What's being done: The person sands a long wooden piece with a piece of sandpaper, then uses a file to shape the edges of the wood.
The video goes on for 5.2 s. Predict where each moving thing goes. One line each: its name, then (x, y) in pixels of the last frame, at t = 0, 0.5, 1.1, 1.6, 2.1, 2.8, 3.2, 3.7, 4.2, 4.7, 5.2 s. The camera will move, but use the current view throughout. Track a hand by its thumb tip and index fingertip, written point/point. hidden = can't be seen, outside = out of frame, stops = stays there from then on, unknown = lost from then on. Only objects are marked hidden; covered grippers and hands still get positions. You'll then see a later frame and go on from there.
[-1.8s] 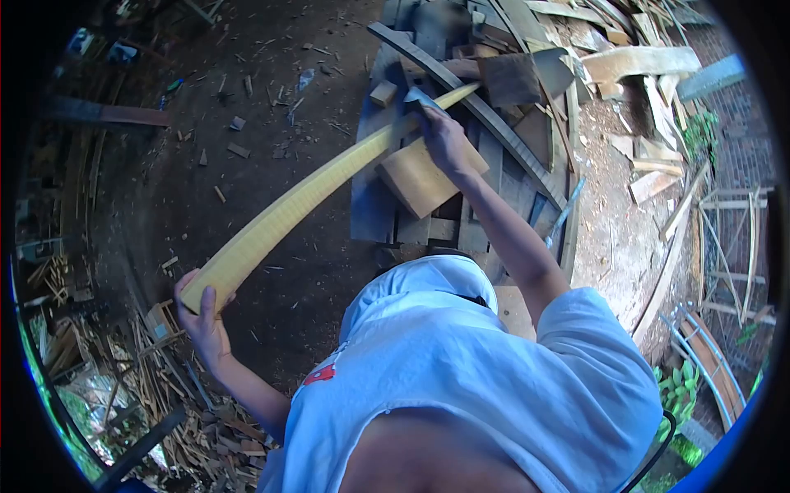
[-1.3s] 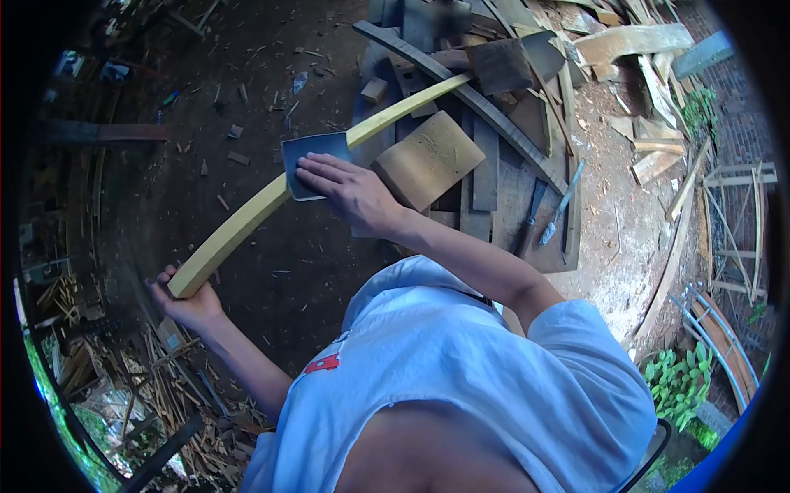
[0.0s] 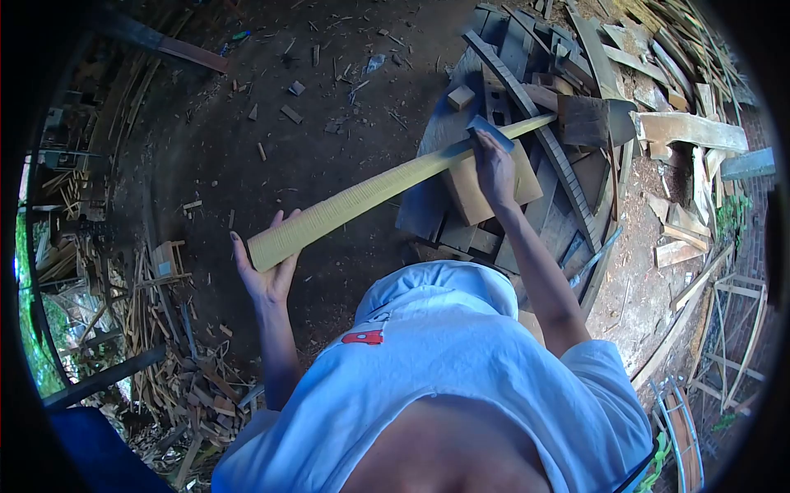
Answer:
long curved yellow wooden piece: (389, 184) (386, 176) (369, 167) (374, 168) (381, 169) (390, 163) (393, 161) (399, 162) (404, 159) (401, 166) (393, 166)
blue-gray sandpaper sheet: (490, 136) (464, 139) (383, 157) (378, 167) (406, 165) (409, 153) (489, 130) (507, 128) (521, 128) (527, 124) (506, 120)
left hand: (234, 234)/(281, 212) (243, 221)/(264, 213) (212, 209)/(252, 192) (220, 202)/(257, 187) (225, 208)/(246, 194) (227, 200)/(240, 193) (224, 203)/(240, 193) (233, 205)/(252, 193) (226, 203)/(238, 196) (220, 209)/(252, 191) (214, 220)/(237, 207)
right hand: (478, 146)/(475, 133) (457, 160)/(453, 144) (388, 188)/(372, 159) (390, 195)/(368, 168) (415, 196)/(397, 166) (407, 185)/(395, 153) (476, 141)/(473, 128) (489, 141)/(489, 125) (506, 135)/(507, 123) (513, 128)/(514, 122) (498, 136)/(499, 123)

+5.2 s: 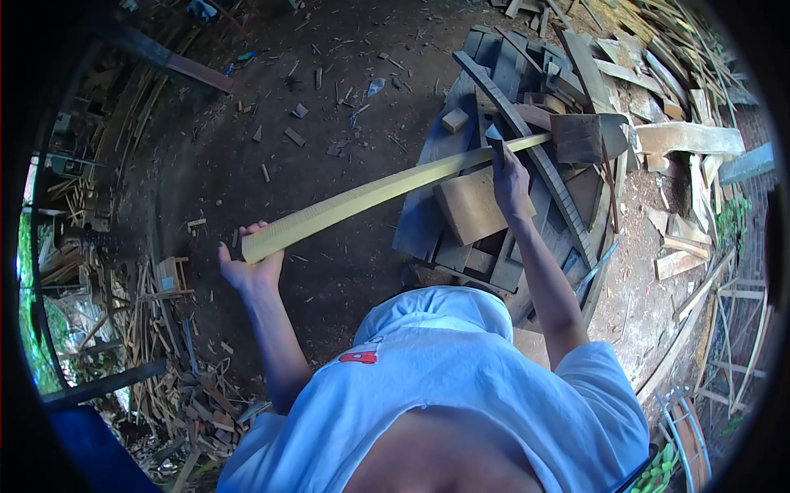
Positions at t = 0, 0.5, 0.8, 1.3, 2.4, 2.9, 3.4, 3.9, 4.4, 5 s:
long curved yellow wooden piece: (385, 189) (387, 174) (384, 179) (352, 184) (377, 26) (363, 113) (402, 103) (369, 116) (375, 125) (366, 128)
blue-gray sandpaper sheet: (495, 141) (372, 175) (501, 146) (478, 130) outside (572, 167) (510, 183) (505, 174) (503, 171) (478, 163)
left hand: (217, 236)/(239, 225) (246, 215)/(242, 205) (248, 220)/(242, 213) (144, 277)/(139, 251) (472, 99)/(460, 94) (428, 117)/(427, 128) (352, 49)/(386, 84) (317, 67)/(345, 100) (312, 74)/(338, 106) (293, 79)/(315, 103)
right hand: (488, 157)/(488, 144) (385, 205)/(363, 174) (496, 157)/(493, 158) (507, 134)/(483, 122) outside (580, 158)/(564, 161) (504, 187)/(503, 193) (496, 172)/(495, 166) (494, 176)/(494, 164) (471, 185)/(474, 163)

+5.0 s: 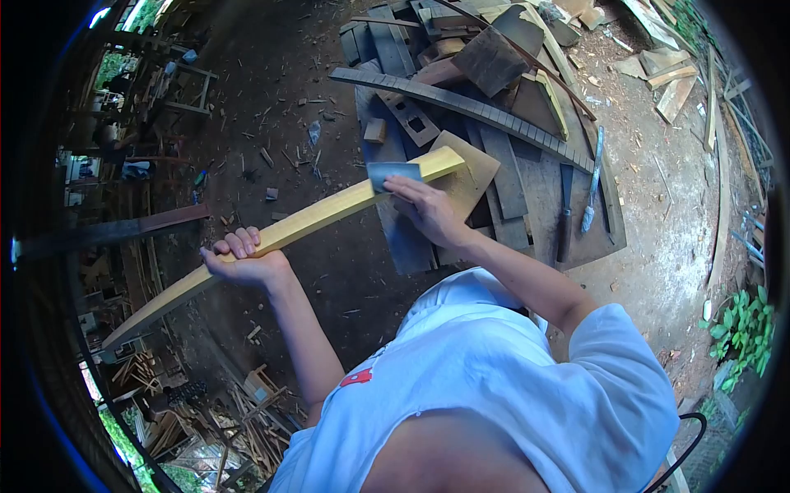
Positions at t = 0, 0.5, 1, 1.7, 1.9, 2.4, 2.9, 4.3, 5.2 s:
long curved yellow wooden piece: (274, 237) (276, 238) (251, 233) (260, 228) (256, 233) (248, 238) (224, 251) (254, 252) (262, 244)
blue-gray sandpaper sheet: (394, 177) (457, 151) (445, 131) (403, 141) (442, 132) (427, 135) (445, 131) (311, 197) (383, 165)
left hand: (199, 250)/(225, 253) (198, 257)/(225, 254) (194, 275)/(219, 235) (195, 276)/(223, 239) (196, 280)/(223, 240) (198, 281)/(225, 238) (173, 289)/(203, 240) (148, 301)/(183, 298) (148, 300)/(181, 297)
right hand: (402, 200)/(390, 181) (451, 166)/(448, 151) (439, 138)/(438, 130) (407, 157)/(395, 146) (433, 137)/(427, 125) (422, 147)/(418, 133) (443, 134)/(444, 129) (325, 228)/(300, 207) (392, 189)/(379, 171)

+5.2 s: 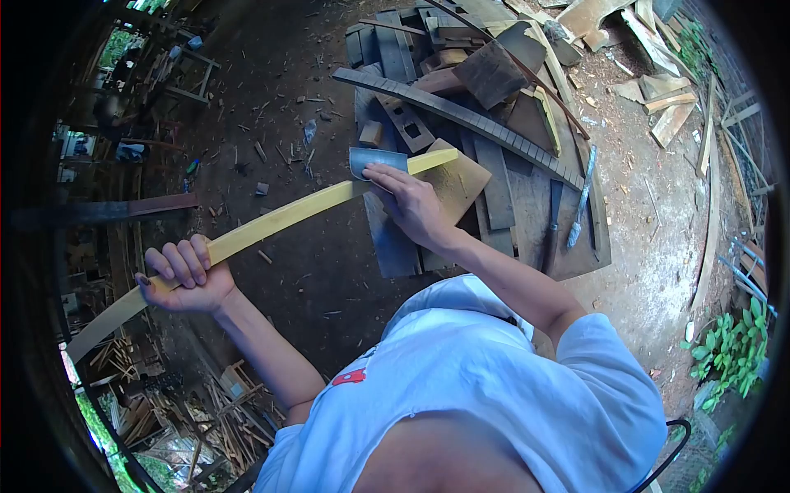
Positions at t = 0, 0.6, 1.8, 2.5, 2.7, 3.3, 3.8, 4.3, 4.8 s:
long curved yellow wooden piece: (253, 232) (247, 233) (246, 238) (256, 231) (253, 237) (253, 241) (254, 250) (262, 255) (254, 246)
blue-gray sandpaper sheet: (378, 165) (449, 150) (440, 141) (390, 155) (453, 142) (438, 147) (467, 148) (460, 152) (455, 148)
left hand: (135, 277)/(167, 278) (135, 280)/(166, 278) (139, 295)/(162, 268) (131, 293)/(162, 264) (133, 299)/(166, 271) (136, 301)/(171, 276) (152, 286)/(176, 287) (164, 294)/(183, 294) (153, 283)/(174, 283)
right hand: (385, 189)/(374, 171) (439, 157)/(436, 151) (435, 150)/(430, 140) (398, 175)/(392, 157) (452, 146)/(450, 139) (440, 151)/(438, 144) (461, 143)/(463, 142) (462, 163)/(462, 157) (454, 152)/(455, 145)

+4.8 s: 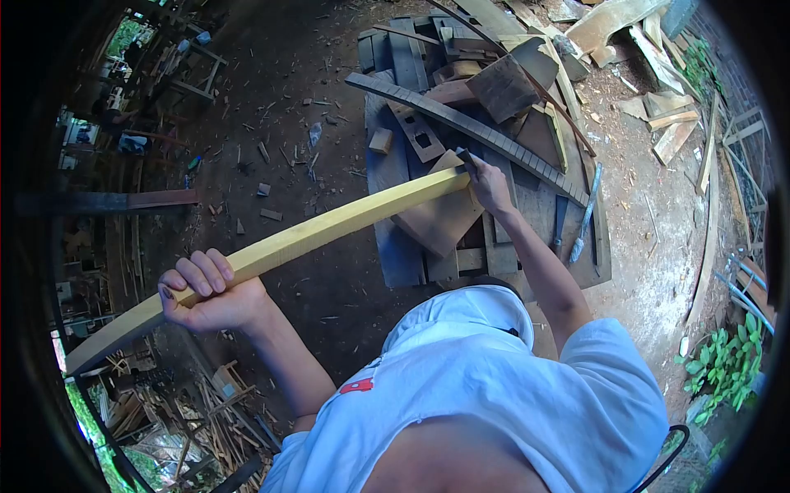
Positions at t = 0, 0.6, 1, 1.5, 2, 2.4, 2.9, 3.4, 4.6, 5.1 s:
long curved yellow wooden piece: (269, 251) (265, 243) (268, 223) (271, 224) (272, 237) (281, 237) (281, 239) (270, 244) (264, 267) (265, 267)
blue-gray sandpaper sheet: (467, 160) (465, 157) (390, 162) (334, 197) (279, 225) (375, 182) (427, 169) (466, 168) (384, 183) (373, 185)
left hand: (160, 286)/(183, 287) (154, 268)/(179, 273) (151, 279)/(174, 238) (152, 280)/(182, 244) (157, 297)/(182, 257) (161, 310)/(181, 262) (162, 303)/(190, 262) (167, 308)/(187, 261) (180, 325)/(211, 279) (178, 321)/(212, 280)
right hand: (467, 164)/(467, 158) (466, 165)/(465, 160) (396, 191)/(389, 171) (365, 236)/(332, 206) (312, 264)/(277, 230) (384, 215)/(371, 191) (430, 187)/(425, 174) (467, 169)/(465, 164) (395, 203)/(389, 178) (389, 208)/(377, 189)

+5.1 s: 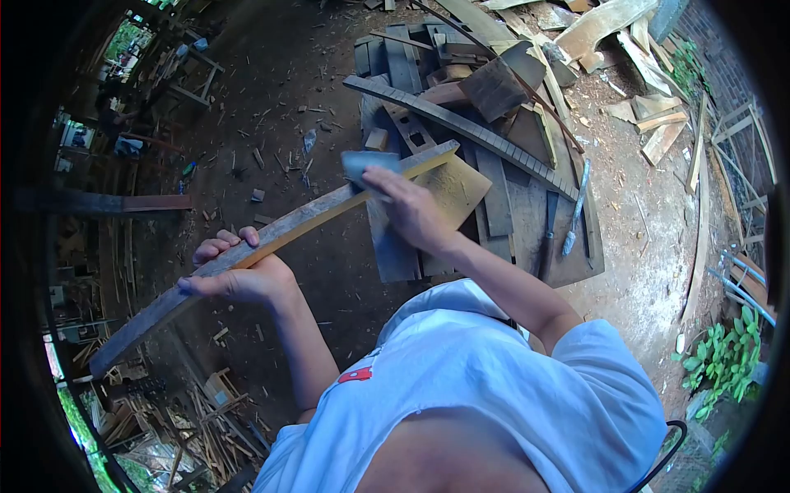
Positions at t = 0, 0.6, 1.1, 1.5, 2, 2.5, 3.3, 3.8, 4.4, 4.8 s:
long curved yellow wooden piece: (267, 239) (270, 234) (272, 238) (276, 242) (290, 230) (283, 231) (242, 262) (255, 258) (271, 246) (272, 242)
blue-gray sandpaper sheet: (372, 170) (393, 174) (397, 167) (445, 162) (453, 162) (445, 159) (292, 211) (293, 223) (454, 159) (457, 159)
left hand: (175, 290)/(212, 252) (171, 292)/(198, 245) (170, 295)/(203, 255) (174, 300)/(209, 263) (170, 298)/(207, 252) (168, 294)/(205, 251) (178, 302)/(210, 264) (179, 302)/(210, 272) (177, 300)/(212, 261) (176, 297)/(211, 261)
right hand: (387, 192)/(376, 174) (395, 200)/(386, 176) (401, 187)/(391, 172) (441, 175)/(435, 166) (447, 167)/(442, 159) (440, 170)/(437, 162) (333, 239)/(297, 215) (332, 254)/(296, 230) (444, 164)/(442, 158) (454, 162)/(454, 159)

